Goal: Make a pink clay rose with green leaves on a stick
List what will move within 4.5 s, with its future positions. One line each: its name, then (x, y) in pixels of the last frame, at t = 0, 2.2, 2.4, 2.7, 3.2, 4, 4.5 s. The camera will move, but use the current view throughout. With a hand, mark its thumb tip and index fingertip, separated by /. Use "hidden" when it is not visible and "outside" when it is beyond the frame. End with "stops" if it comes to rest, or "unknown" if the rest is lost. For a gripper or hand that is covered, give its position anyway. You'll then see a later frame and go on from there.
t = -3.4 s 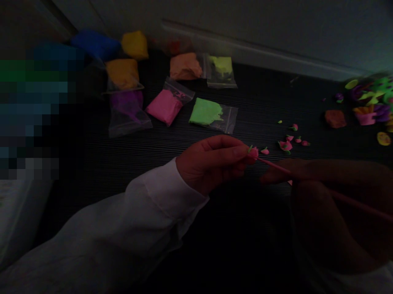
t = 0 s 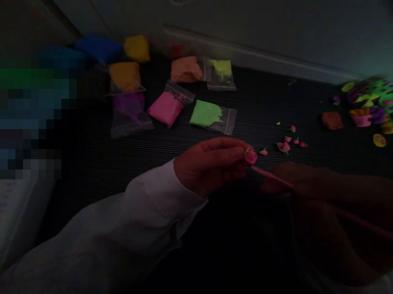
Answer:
small pink clay rose with green leaves: (251, 155) (258, 181) (257, 180) (238, 149) (226, 136) (230, 136) (218, 135)
thin pink sculpting tool: (325, 204) hidden (341, 218) (379, 203) (268, 178) (271, 172) (258, 157)
left hand: (246, 151)/(248, 152) (256, 181)/(255, 166) (258, 181)/(257, 166) (236, 153)/(236, 139) (224, 136)/(224, 128) (227, 137)/(227, 126) (212, 139)/(209, 127)

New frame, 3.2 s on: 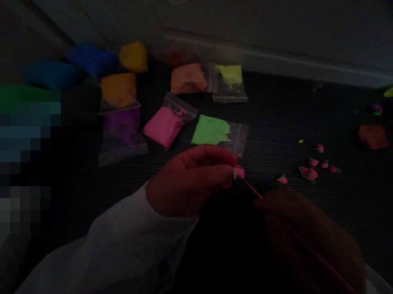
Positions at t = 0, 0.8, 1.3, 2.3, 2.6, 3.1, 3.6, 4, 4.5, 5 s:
small pink clay rose with green leaves: (239, 173) (243, 169) (228, 166) (228, 163) (237, 171) (262, 180) (292, 226) (289, 225) (286, 205) (276, 186)
thin pink sculpting tool: (301, 239) (301, 222) (281, 193) (272, 172) (289, 184) hidden hidden hidden hidden hidden
left hand: (237, 174)/(236, 161) (239, 171)/(239, 154) (220, 171)/(216, 156) (224, 168)/(219, 153) (231, 175)/(227, 159) (258, 181)/(257, 162) (291, 230)/(286, 191) (286, 219)/(275, 205) (276, 201)/(280, 194) (267, 190)/(272, 184)
right hand: (268, 218)/(256, 209) (274, 214)/(261, 205) (262, 202)/(253, 187) (256, 179)/(246, 175) (280, 182)/(256, 183) unknown

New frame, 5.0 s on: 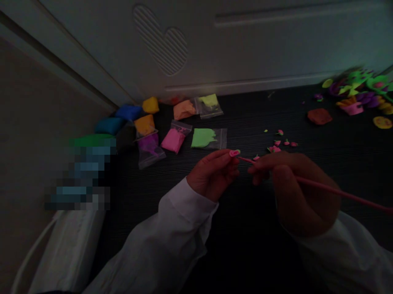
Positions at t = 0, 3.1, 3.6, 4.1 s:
small pink clay rose with green leaves: (235, 154) (239, 174) (244, 168) (243, 166)
left hand: (230, 156)/(234, 154) (236, 178)/(235, 171) (240, 172)/(241, 171) (240, 169)/(239, 166)

